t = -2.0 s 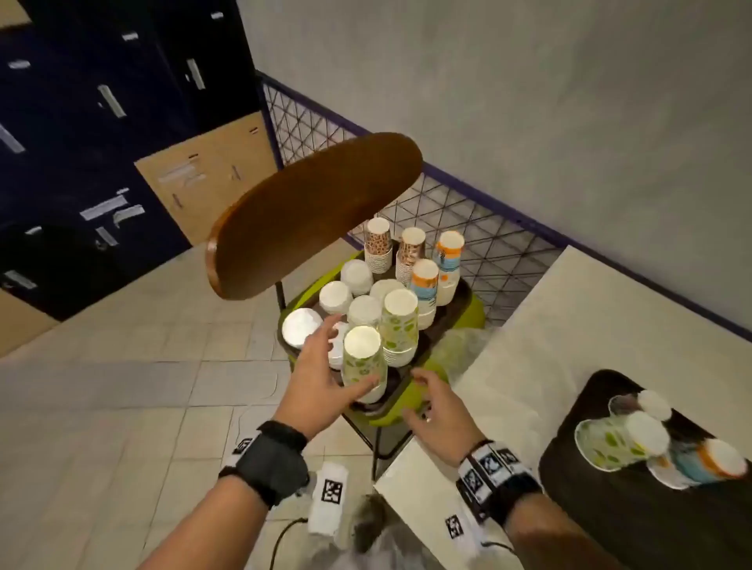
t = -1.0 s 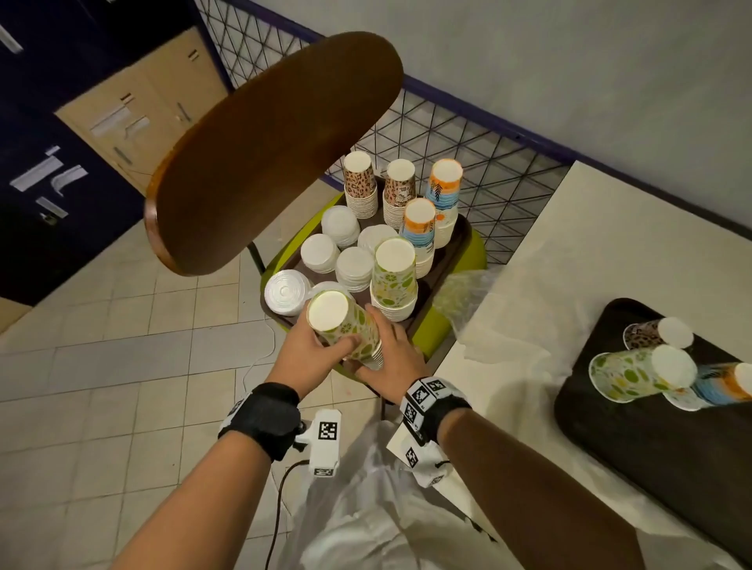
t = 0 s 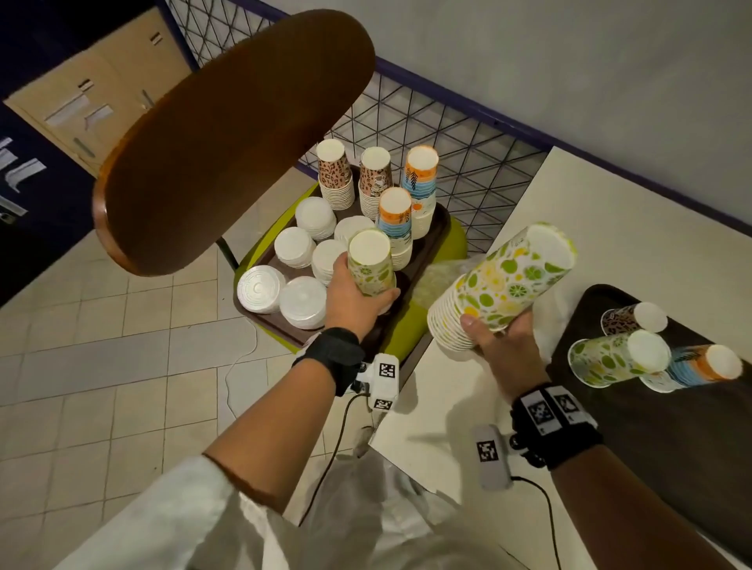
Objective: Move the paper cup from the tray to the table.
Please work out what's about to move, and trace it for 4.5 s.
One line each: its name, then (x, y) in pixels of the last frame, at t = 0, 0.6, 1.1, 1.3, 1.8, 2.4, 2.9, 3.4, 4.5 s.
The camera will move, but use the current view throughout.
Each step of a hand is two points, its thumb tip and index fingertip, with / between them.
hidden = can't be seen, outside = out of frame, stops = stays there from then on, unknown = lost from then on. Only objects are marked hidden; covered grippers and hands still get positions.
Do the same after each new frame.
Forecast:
stack of green citrus-print paper cups: (503, 286) (501, 292) (606, 238) (582, 242) (594, 243) stops
stack of green citrus-print paper cups: (371, 262) (386, 271) (434, 273) (463, 263) (492, 249) (571, 261) (552, 300) (560, 297) (560, 297)
stack of orange and blue paper cups: (395, 221) (395, 221) (395, 221) (395, 221) (395, 221) (395, 221) (395, 223) (393, 240) (377, 251)
left hand: (398, 291)/(357, 255) (404, 305)/(365, 263) (463, 316)/(433, 273) (481, 312)/(464, 267) (506, 296)/(488, 244) (444, 262)/(426, 224) (414, 239)/(379, 211) (404, 263)/(382, 229) (401, 283)/(373, 249)
right hand: (462, 322)/(497, 285) (468, 328)/(493, 295) (557, 254)/(610, 248) (546, 258)/(598, 252) (527, 298)/(558, 264) (524, 292)/(567, 265) (511, 320)/(570, 293) (492, 349)/(505, 352) (394, 210)/(424, 193)

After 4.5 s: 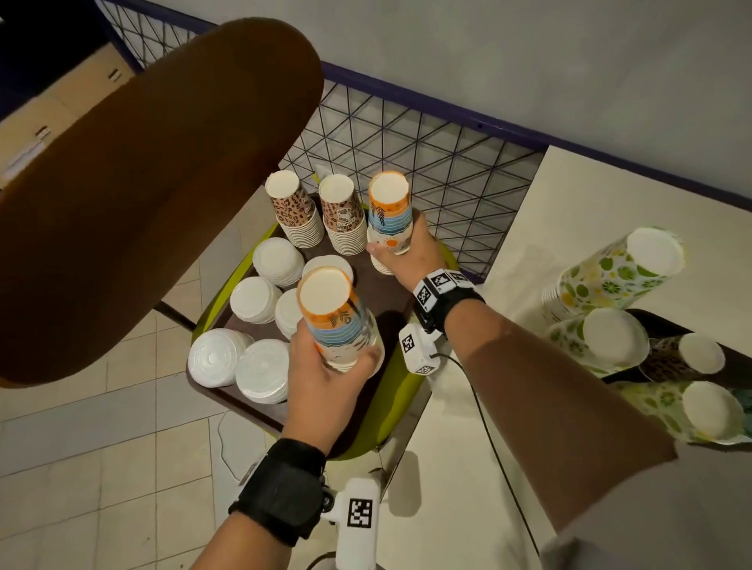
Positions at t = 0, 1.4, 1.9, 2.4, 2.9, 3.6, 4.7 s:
stack of orange and blue paper cups: (336, 317) (473, 414) (471, 439) (479, 442) (484, 452) stops
stack of orange and blue paper cups: (390, 219) (588, 431) (570, 428) (561, 435) (575, 448) stops
stack of leopard-print paper cups: (294, 208) (294, 208) (294, 208) (294, 208) (294, 208) (294, 208) (309, 196)
stack of leopard-print paper cups: (342, 213) (342, 213) (342, 213) (342, 213) (342, 213) (342, 213) (363, 214)
left hand: (376, 349)/(338, 306) (500, 459)/(472, 402) (496, 471)/(455, 406) (500, 483)/(465, 415) (402, 515)/(388, 455) (212, 239)/(165, 189) (317, 215)/(298, 183)
right hand: (365, 248)/(402, 221) (532, 461)/(573, 415) (522, 454)/(567, 408) (522, 471)/(558, 403) outside (282, 251)/(315, 211) (345, 233)/(376, 204)

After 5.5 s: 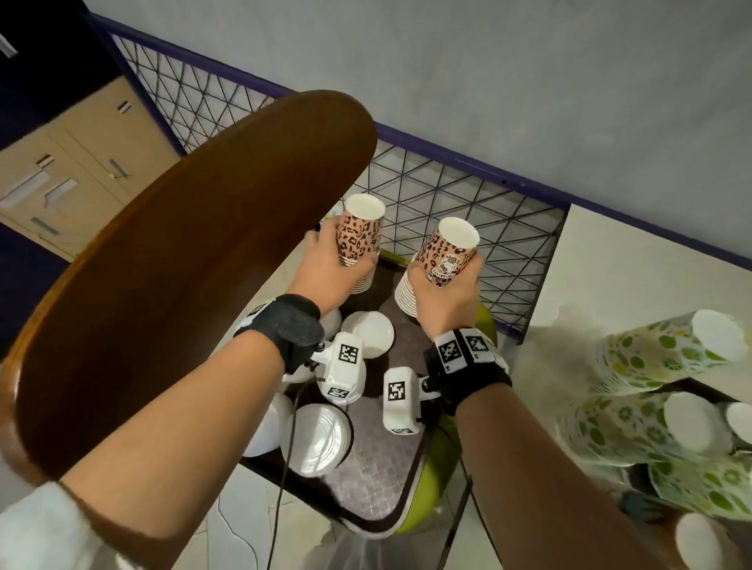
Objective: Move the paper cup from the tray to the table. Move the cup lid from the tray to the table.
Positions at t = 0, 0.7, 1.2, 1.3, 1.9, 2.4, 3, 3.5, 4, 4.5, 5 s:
stack of leopard-print paper cups: (358, 236) outside outside outside outside outside hidden hidden outside stops
stack of leopard-print paper cups: (439, 261) outside outside outside outside outside stops
stack of large translucent lids: (316, 440) (316, 440) (316, 440) (316, 440) (316, 440) (316, 440) (316, 440) (316, 440) (319, 436) (332, 438) (334, 447)
left hand: (371, 258)/(344, 223) outside outside outside outside outside outside (283, 472)/(294, 491) (301, 444)/(309, 469) (329, 441)/(336, 444) (341, 445)/(349, 451)
right hand: (414, 262)/(455, 253) outside outside outside outside outside outside (334, 447)/(357, 423) (325, 438)/(338, 407) (352, 425)/(349, 399) (318, 508)/(326, 403)

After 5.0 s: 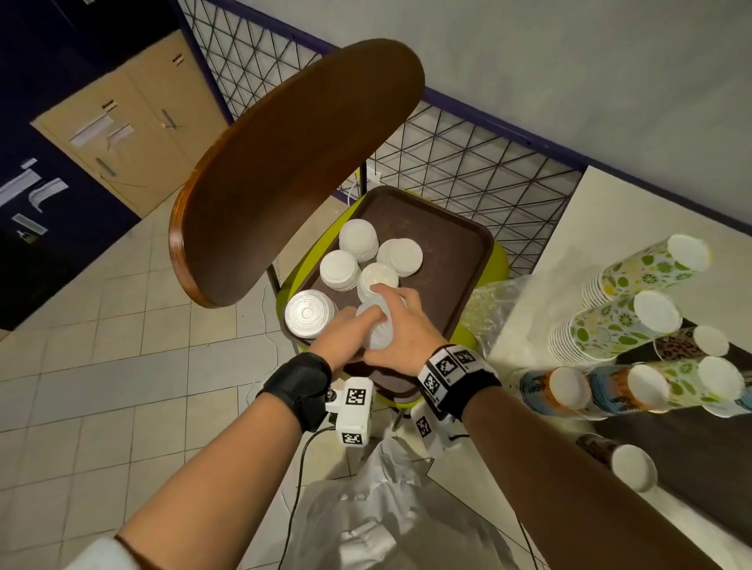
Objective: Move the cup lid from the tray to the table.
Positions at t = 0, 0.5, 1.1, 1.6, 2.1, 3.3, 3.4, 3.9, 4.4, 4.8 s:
stack of large translucent lids: (376, 322) (376, 307) (404, 310) (408, 308) (455, 312) outside outside outside outside outside
stack of large translucent lids: (310, 314) (310, 314) (325, 315) (330, 313) (368, 325) outside outside outside outside outside
left hand: (384, 315)/(389, 323) (374, 291)/(382, 303) (334, 343)/(321, 287) (346, 334)/(324, 288) (386, 364)/(363, 294) outside outside outside outside outside
right hand: (364, 357)/(373, 288) (363, 334)/(377, 277) (390, 334)/(409, 281) (395, 332)/(414, 280) (431, 342)/(456, 274) outside outside outside outside outside

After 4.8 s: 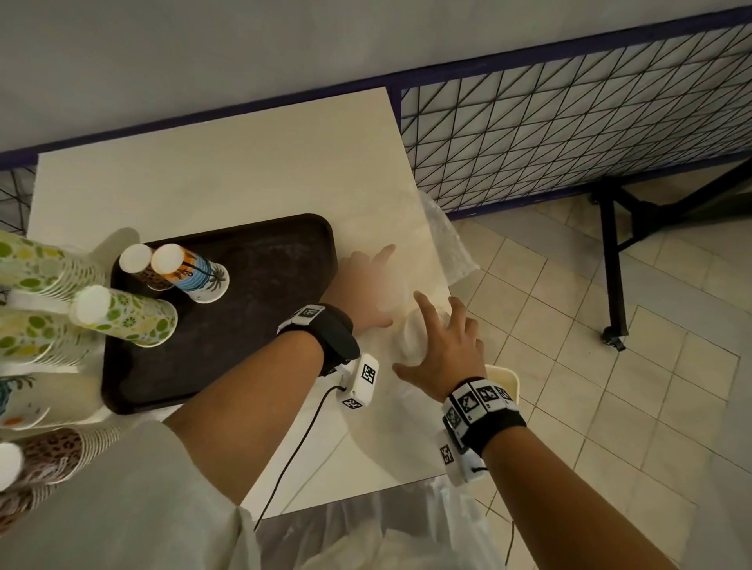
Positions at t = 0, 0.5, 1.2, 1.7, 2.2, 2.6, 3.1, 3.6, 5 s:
stack of small white lids: outside outside outside outside outside outside outside outside (271, 419)
stack of small white lids: outside outside outside outside outside outside outside outside (351, 405)
left hand: (391, 321)/(389, 246) (212, 413)/(207, 386) outside outside outside outside outside outside (291, 446)/(276, 388)
right hand: (392, 370)/(421, 294) (268, 386)/(266, 366) outside outside outside outside outside outside (330, 435)/(345, 376)

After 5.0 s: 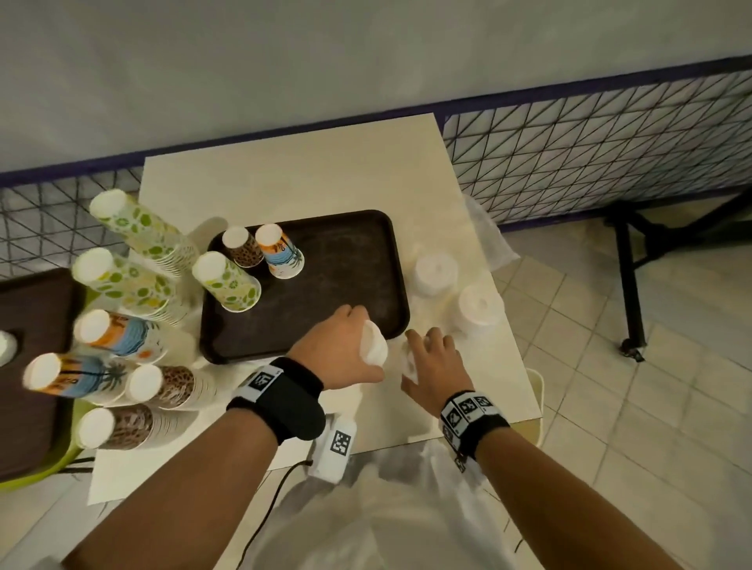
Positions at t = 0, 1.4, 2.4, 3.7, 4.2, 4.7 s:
stack of small white lids: (372, 343) (416, 338) (504, 372) (384, 414) hidden hidden
stack of small white lids: (412, 362) hidden (431, 338) (431, 338) hidden hidden
short stack of small white lids: (5, 348) (5, 348) (5, 348) (5, 348) (5, 348) outside
left hand: (380, 373)/(365, 331) (414, 368)/(403, 315) (483, 372)/(481, 378) outside outside outside
right hand: (399, 382)/(411, 335) (404, 333)/(401, 320) (500, 369)/(499, 354) (23, 439)/(28, 403) outside outside

